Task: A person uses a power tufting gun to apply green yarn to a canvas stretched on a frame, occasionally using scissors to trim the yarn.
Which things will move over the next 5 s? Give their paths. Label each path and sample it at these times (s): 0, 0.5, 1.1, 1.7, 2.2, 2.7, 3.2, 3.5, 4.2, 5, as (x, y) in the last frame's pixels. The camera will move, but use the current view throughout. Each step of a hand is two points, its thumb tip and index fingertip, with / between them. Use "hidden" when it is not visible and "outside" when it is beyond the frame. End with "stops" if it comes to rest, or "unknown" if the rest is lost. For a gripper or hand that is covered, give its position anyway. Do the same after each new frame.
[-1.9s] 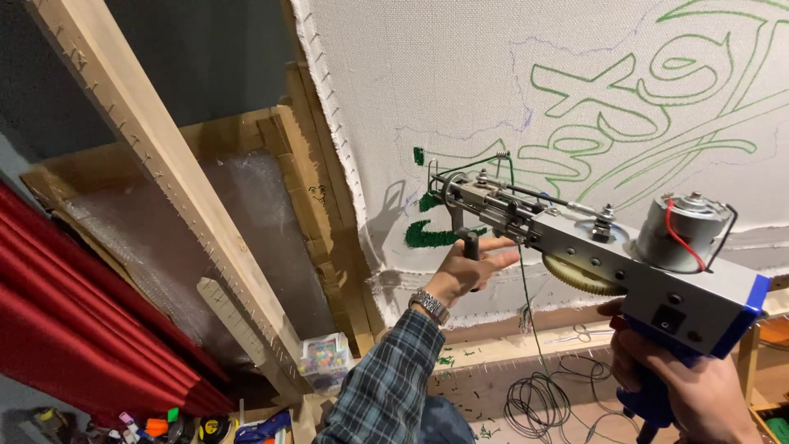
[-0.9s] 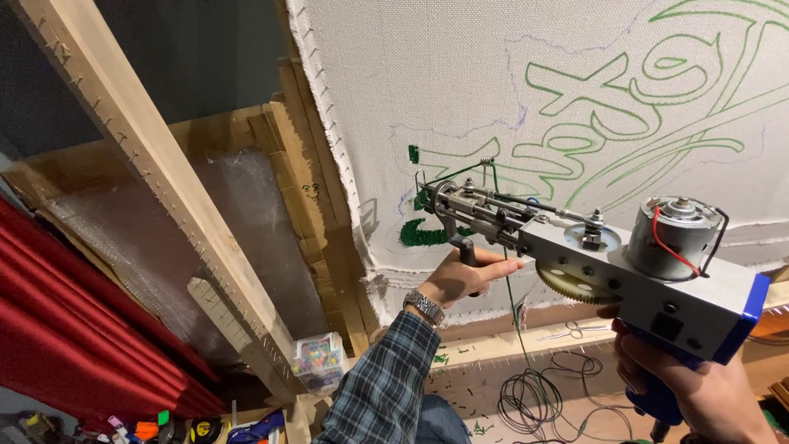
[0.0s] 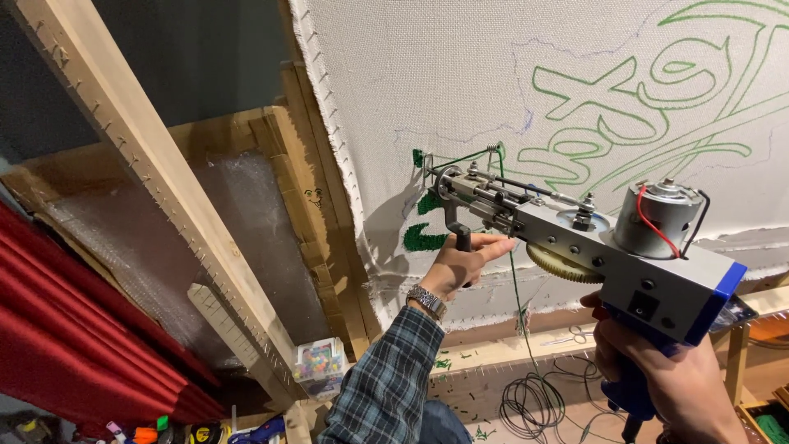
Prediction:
silver and blue tufting gun: (584, 247) (595, 252) (585, 244) (539, 222) (534, 216) (533, 211) (532, 207) (535, 205) (541, 210) (646, 249)
left hand: (512, 243)/(513, 240) (513, 250)/(516, 248) (510, 242)/(513, 240) (485, 218)/(478, 221) (479, 213)/(473, 216) (478, 207)/(472, 210) (475, 204)/(471, 209) (478, 200)/(473, 208) (478, 199)/(476, 206) (544, 259)/(559, 249)
right hand: (602, 321)/(590, 306) (613, 329)/(596, 310) (603, 323)/(588, 306) (549, 292)/(540, 281) (543, 284)/(536, 278) (543, 278)/(534, 274) (544, 274)/(532, 270) (545, 273)/(534, 267) (547, 271)/(535, 258) (670, 339)/(657, 333)

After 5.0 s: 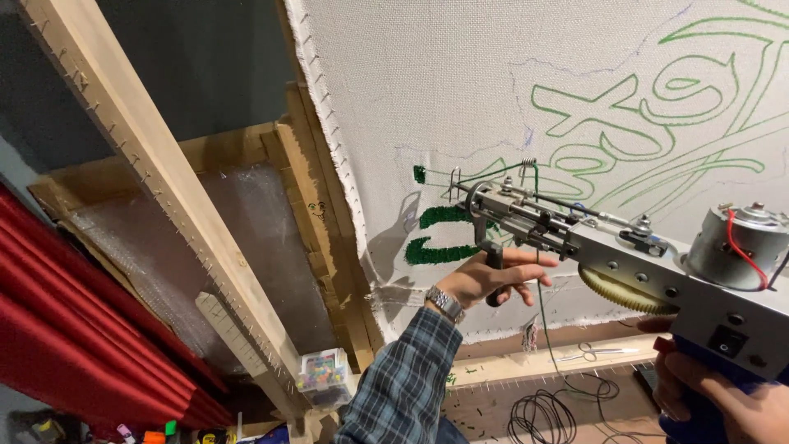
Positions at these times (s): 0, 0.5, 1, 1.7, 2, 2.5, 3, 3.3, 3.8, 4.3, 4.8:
silver and blue tufting gun: (641, 265) (606, 311) (522, 350) (453, 351) (469, 358) (483, 367) (548, 390) (577, 383) (591, 375) (591, 340) (583, 281)
green yarn strand: (547, 339) (547, 339) outside outside outside (654, 365) (459, 341) stops
left hand: (539, 273)/(556, 263) (500, 306)/(488, 324) (452, 349)/(449, 359) (406, 364)/(401, 379) (411, 368)/(416, 390) (426, 373)/(426, 393) (462, 380)/(477, 391) (490, 382)/(493, 387) (490, 356)/(500, 361) (493, 333)/(505, 332) (491, 275)/(490, 261)
right hand: (666, 357)/(654, 350) (744, 384)/(713, 358) outside outside outside (656, 396)/(637, 361) outside outside outside (621, 424)/(628, 435) (607, 358)/(594, 346)

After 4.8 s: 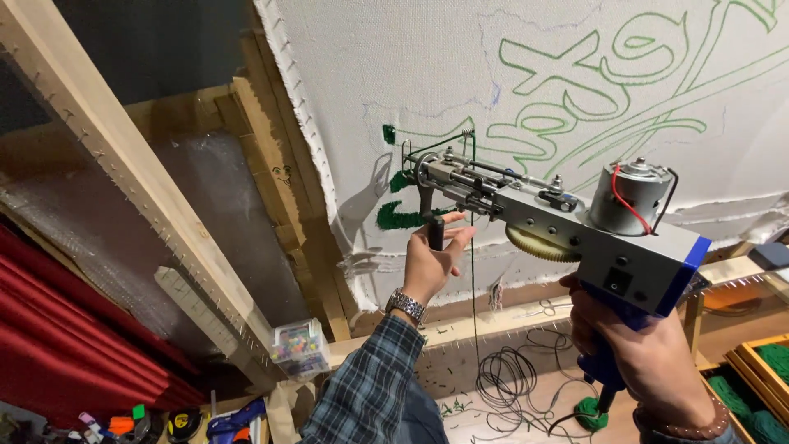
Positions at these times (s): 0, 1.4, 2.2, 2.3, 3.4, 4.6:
silver and blue tufting gun: (557, 229) (500, 194) (482, 187) (484, 189) (549, 201) (538, 211)
left hand: (470, 231)/(468, 218) (441, 198)/(443, 193) (428, 189)/(432, 188) (429, 187)/(433, 188) (467, 204)/(477, 207) (468, 219)/(472, 214)
right hand: (580, 295)/(567, 287) (515, 263)/(510, 255) (487, 251)/(487, 260) (489, 252)/(488, 256) (565, 275)/(551, 258) (550, 279)/(536, 267)

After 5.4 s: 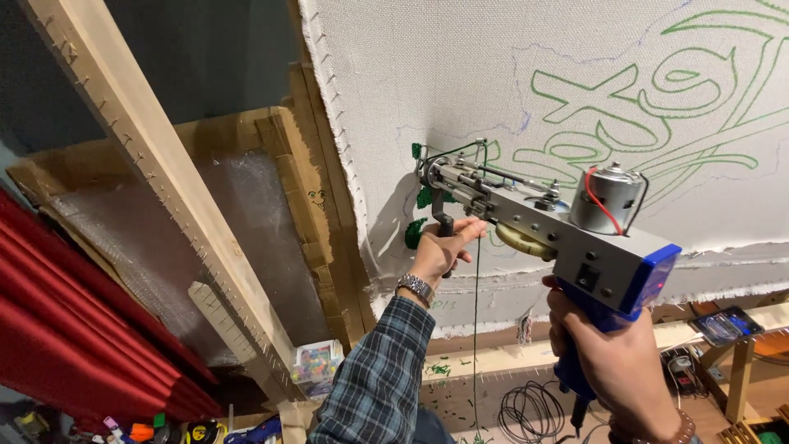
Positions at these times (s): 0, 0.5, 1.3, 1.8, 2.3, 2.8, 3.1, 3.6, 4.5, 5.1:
silver and blue tufting gun: (540, 227) (521, 219) (531, 205) (575, 233) (605, 253) (582, 256) (572, 252) (536, 230) (529, 214) (576, 237)
left hand: (483, 224)/(482, 221) (477, 217)/(471, 215) (474, 203)/(473, 202) (498, 237)/(506, 227) (517, 259)/(521, 255) (504, 262)/(509, 255) (498, 257)/(502, 249) (488, 225)/(488, 236) (477, 208)/(474, 206) (499, 238)/(492, 218)
right hand: (557, 309)/(548, 283) (534, 287)/(529, 285) (543, 285)/(537, 264) (589, 309)/(577, 289) (621, 335)/(605, 312) (597, 334)/(581, 316) (585, 324)/(572, 307) (549, 297)/(541, 286) (537, 282)/(537, 276) (590, 311)/(575, 289)

